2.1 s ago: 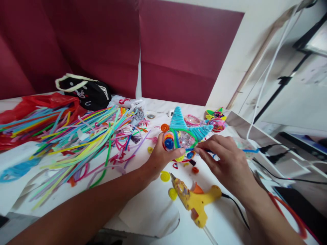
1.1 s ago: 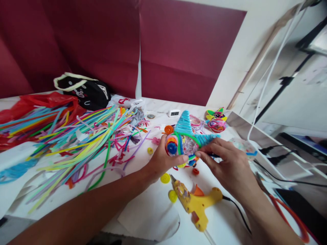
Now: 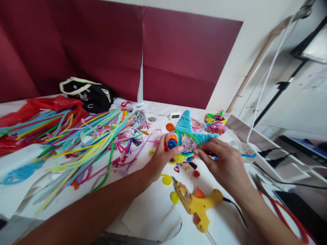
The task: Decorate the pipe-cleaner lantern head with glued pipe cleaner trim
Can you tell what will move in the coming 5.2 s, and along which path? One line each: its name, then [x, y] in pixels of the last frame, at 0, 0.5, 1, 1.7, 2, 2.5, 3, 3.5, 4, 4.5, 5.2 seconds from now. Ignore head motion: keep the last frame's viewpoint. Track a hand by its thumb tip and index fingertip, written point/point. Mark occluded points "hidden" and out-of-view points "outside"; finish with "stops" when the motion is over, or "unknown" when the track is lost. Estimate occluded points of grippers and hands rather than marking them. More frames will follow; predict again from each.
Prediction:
colorful lantern head with blue ears: [186, 140] [182, 136] [177, 135] [177, 135] [177, 135] [176, 136] [178, 137] [180, 138] [178, 137] [178, 138] [176, 137]
long dark blue pipe cleaner: [243, 155] [238, 150] [231, 149] [233, 152] [229, 152] [240, 153] [237, 159] [208, 156] [209, 157] [212, 160] [211, 155]
left hand: [184, 146]/[176, 136] [187, 150]/[172, 131] [182, 147]/[168, 131] stops
right hand: [196, 150]/[197, 153] [191, 144]/[192, 148] [186, 142]/[186, 146] [189, 145]/[187, 147] [187, 144]/[186, 148] [191, 147]/[193, 149] [192, 146]/[194, 150] [195, 147]/[195, 152] [194, 149]/[195, 149] [196, 148]/[199, 154] [197, 151]/[201, 153]

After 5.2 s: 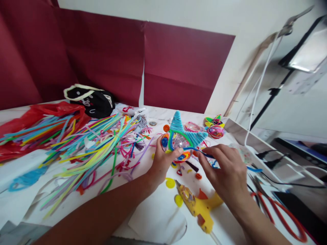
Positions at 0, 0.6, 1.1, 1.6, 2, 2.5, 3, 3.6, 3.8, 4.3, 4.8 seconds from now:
long dark blue pipe cleaner: [213, 157] [226, 150] [226, 148] [227, 141] [232, 142] [234, 141] [225, 139] [228, 138] [225, 138] [217, 138] [216, 134]
red-handled scissors: [265, 200] [267, 198] [269, 203] [252, 196] [231, 188] [209, 170] [204, 165] stops
left hand: [182, 148]/[170, 135] [180, 144]/[167, 134] [179, 144]/[168, 135] [176, 142]/[168, 135] [175, 142]/[169, 136] [176, 143]/[171, 137] [178, 145]/[172, 140] stops
right hand: [200, 154]/[204, 155] [261, 196]/[263, 194] [271, 207]/[278, 204] unknown

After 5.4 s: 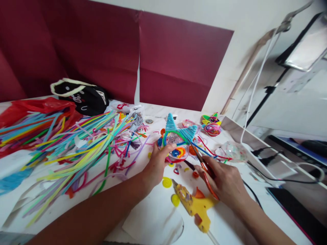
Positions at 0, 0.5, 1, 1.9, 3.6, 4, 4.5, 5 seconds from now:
colorful lantern head with blue ears: [175, 141] [173, 139] [177, 140] [178, 140] [182, 142] stops
red-handled scissors: [203, 167] [244, 174] [252, 182] [252, 179] stops
yellow hot glue gun: [197, 205] [197, 205] [197, 205] [196, 207] hidden [235, 192] stops
left hand: [174, 144]/[168, 137] [175, 143]/[170, 136] [177, 144]/[171, 132] [177, 146]/[174, 135] [183, 153]/[173, 131] [183, 153]/[173, 131] [184, 153]/[173, 132] [184, 154]/[171, 130]
right hand: [198, 168]/[200, 162] [236, 177]/[236, 167] [250, 180]/[247, 175] [201, 202]/[194, 195] unknown

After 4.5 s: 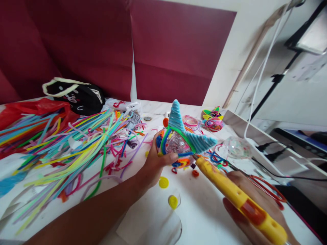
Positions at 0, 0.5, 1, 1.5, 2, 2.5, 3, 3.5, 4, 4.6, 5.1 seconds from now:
yellow hot glue gun: [237, 195] [238, 198] [238, 197] [226, 201] [225, 202] [210, 208] [200, 211] stops
left hand: [179, 154]/[169, 130] [179, 154]/[166, 127] [178, 154]/[165, 127] [178, 152]/[172, 134] [175, 149]/[175, 132] [173, 145]/[170, 136] [174, 147]/[166, 132] [174, 147]/[165, 135] [175, 148]/[163, 135] stops
right hand: [224, 195]/[222, 190] [212, 186]/[211, 174] [219, 191]/[213, 186] [224, 209]/[216, 186] [229, 212]/[222, 186] [229, 209]/[206, 196] [202, 191]/[192, 167] [187, 174]/[183, 151] [186, 172]/[184, 151] [185, 171]/[183, 149] [182, 172]/[181, 149]

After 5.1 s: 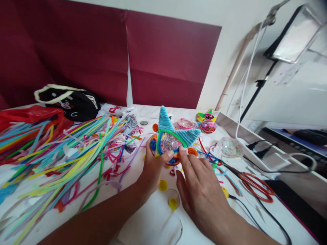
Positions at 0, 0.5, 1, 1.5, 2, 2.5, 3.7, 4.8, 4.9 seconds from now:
right hand: [180, 172]/[178, 151] [182, 171]/[178, 149] [186, 169]/[178, 149] [184, 168]/[177, 151] [183, 167]/[176, 151] [182, 167]/[176, 151] [180, 160]/[173, 148] [182, 163]/[175, 149] [182, 162]/[175, 148]

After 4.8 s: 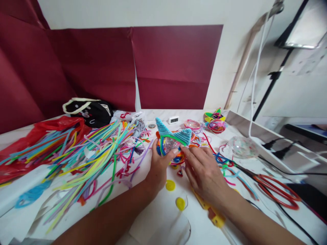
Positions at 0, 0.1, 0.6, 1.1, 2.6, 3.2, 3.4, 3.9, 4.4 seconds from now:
colorful lantern head with blue ears: [171, 144] [172, 143] [175, 142] [176, 143] [177, 144] [177, 144] [179, 142] stops
left hand: [177, 148]/[162, 137] [178, 148]/[162, 136] [170, 143]/[169, 139] [173, 144]/[170, 139] [171, 141]/[171, 141] [171, 141]/[172, 141] [172, 142]/[173, 141] [182, 149]/[175, 140] [183, 149]/[176, 142]
right hand: [187, 162]/[179, 148] [188, 162]/[180, 148] [190, 159]/[183, 145] [190, 156]/[183, 144] [194, 154]/[184, 141] [194, 153]/[185, 141] [195, 152]/[186, 141] [197, 150]/[188, 140] [197, 151]/[189, 139]

